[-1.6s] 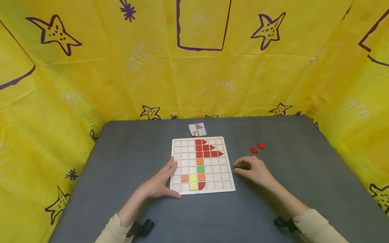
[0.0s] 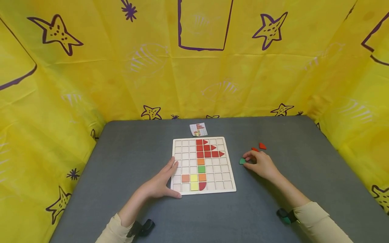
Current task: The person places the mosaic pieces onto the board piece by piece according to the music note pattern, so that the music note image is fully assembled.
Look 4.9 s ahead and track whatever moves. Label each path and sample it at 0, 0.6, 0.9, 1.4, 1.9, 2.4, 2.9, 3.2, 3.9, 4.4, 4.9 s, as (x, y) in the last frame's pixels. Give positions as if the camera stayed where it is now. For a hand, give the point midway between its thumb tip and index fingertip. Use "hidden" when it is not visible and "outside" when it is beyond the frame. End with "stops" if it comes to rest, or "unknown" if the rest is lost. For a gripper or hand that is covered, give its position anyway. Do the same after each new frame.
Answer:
green quarter-circle mosaic piece: (242, 161) (240, 161) (238, 161) (218, 167) (188, 184) (186, 186) stops
right hand: (242, 162) (239, 163) (238, 164) (218, 171) (188, 186) (185, 190) (184, 189) (192, 182) (245, 156) (255, 152) (254, 152)

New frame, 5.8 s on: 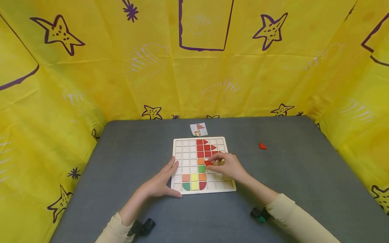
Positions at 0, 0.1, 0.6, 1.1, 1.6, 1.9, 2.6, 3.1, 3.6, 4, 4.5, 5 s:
red quarter-circle mosaic piece: (208, 163) (202, 165) (194, 169) stops
red quarter-circle mosaic piece: (263, 146) (263, 146) (263, 146) (263, 146) (263, 146) (263, 146) (261, 147) (260, 149) (258, 150) (256, 150) (253, 151) (221, 157)
right hand: (206, 166) (200, 168) (192, 172) (191, 172) (211, 162) (243, 153) (257, 148) (260, 151) (255, 150) (255, 151) (254, 152) (222, 160)

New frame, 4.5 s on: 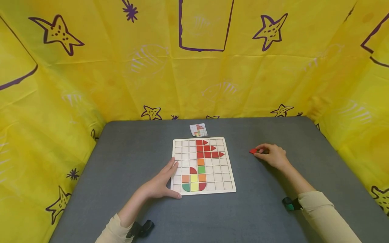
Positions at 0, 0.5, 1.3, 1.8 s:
red quarter-circle mosaic piece: (253, 151) (221, 158) (186, 170) hidden
right hand: (254, 152) (221, 161) (185, 171) unknown

